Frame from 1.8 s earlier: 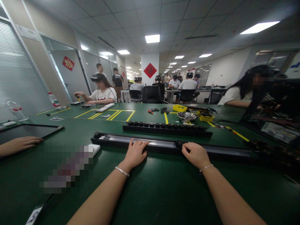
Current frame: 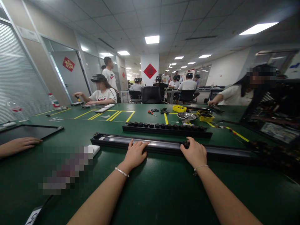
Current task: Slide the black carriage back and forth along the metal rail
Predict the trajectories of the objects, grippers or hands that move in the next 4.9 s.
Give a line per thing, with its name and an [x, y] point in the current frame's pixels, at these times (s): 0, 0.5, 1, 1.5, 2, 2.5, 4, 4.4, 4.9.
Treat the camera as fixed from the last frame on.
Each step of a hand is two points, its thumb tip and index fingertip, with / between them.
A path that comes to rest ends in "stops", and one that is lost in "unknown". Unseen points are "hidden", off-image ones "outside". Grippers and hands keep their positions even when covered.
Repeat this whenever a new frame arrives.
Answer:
black carriage block: [187, 144] [188, 144] [188, 144] [191, 144] [191, 144] [193, 144] [199, 146] [200, 145] [203, 146]
right hand: [183, 145]/[186, 139] [185, 145]/[188, 139] [185, 144]/[188, 138] [188, 145]/[191, 139] [189, 145]/[191, 138] [191, 145]/[193, 139] [194, 145]/[199, 144] [196, 146]/[200, 143] [199, 146]/[203, 143]

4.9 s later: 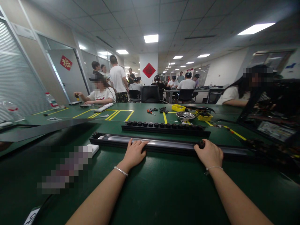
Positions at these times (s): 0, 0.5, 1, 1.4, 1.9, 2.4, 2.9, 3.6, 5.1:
black carriage block: [202, 144] [204, 145] [206, 145] [209, 146] [209, 146] [211, 145] [214, 145] [219, 146] [226, 148]
right hand: [198, 144]/[202, 142] [199, 145]/[202, 145] [201, 145]/[204, 145] [203, 145]/[207, 144] [203, 145]/[207, 143] [207, 145]/[211, 143] [210, 146]/[214, 144] [214, 146]/[219, 144] [219, 146]/[225, 145]

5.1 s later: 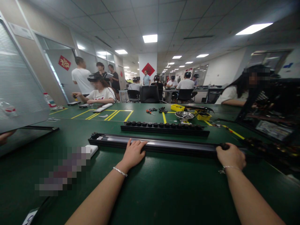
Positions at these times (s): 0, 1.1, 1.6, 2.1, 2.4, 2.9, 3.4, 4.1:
black carriage block: [225, 147] [231, 148] [238, 149] [243, 149] [247, 149] [251, 149] [252, 149] [238, 149]
right hand: [218, 145]/[224, 144] [223, 146]/[230, 145] [230, 146]/[238, 147] unknown

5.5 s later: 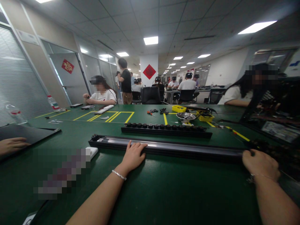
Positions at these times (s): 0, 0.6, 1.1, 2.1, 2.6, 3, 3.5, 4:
black carriage block: [95, 138] [95, 138] [95, 138] hidden hidden [101, 139] [105, 139] [115, 141]
left hand: [144, 154]/[147, 146] [143, 151]/[143, 150] [140, 151]/[140, 149] unknown
right hand: [246, 153]/[250, 150] [252, 153]/[251, 155] [255, 154]/[255, 153] [210, 151]/[210, 146] stops

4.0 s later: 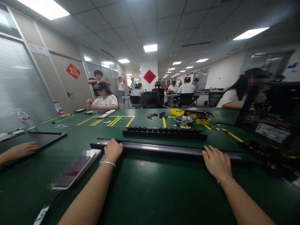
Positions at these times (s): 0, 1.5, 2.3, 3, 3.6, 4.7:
black carriage block: [117, 143] [128, 143] [133, 143] [144, 144] [151, 145] [154, 144]
left hand: [119, 144]/[113, 141] [129, 144]/[126, 141] [133, 144]/[132, 141] [140, 151]/[141, 147] [146, 157]/[148, 148] [145, 160]/[151, 148]
right hand: [203, 151]/[205, 147] [199, 152]/[198, 148] [199, 152]/[198, 148] [199, 152]/[198, 148] [191, 152]/[191, 147] [158, 157]/[151, 147]

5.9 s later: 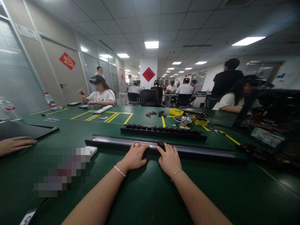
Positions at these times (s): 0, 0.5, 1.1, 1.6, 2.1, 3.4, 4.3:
black carriage block: [161, 145] [162, 145] [168, 146] [170, 146] [172, 147] [187, 148] [198, 149]
right hand: [162, 157]/[156, 147] [163, 157]/[158, 147] [168, 157]/[163, 147] [171, 158]/[165, 147] [173, 158]/[167, 147] [186, 155]/[181, 148] [195, 155]/[191, 149]

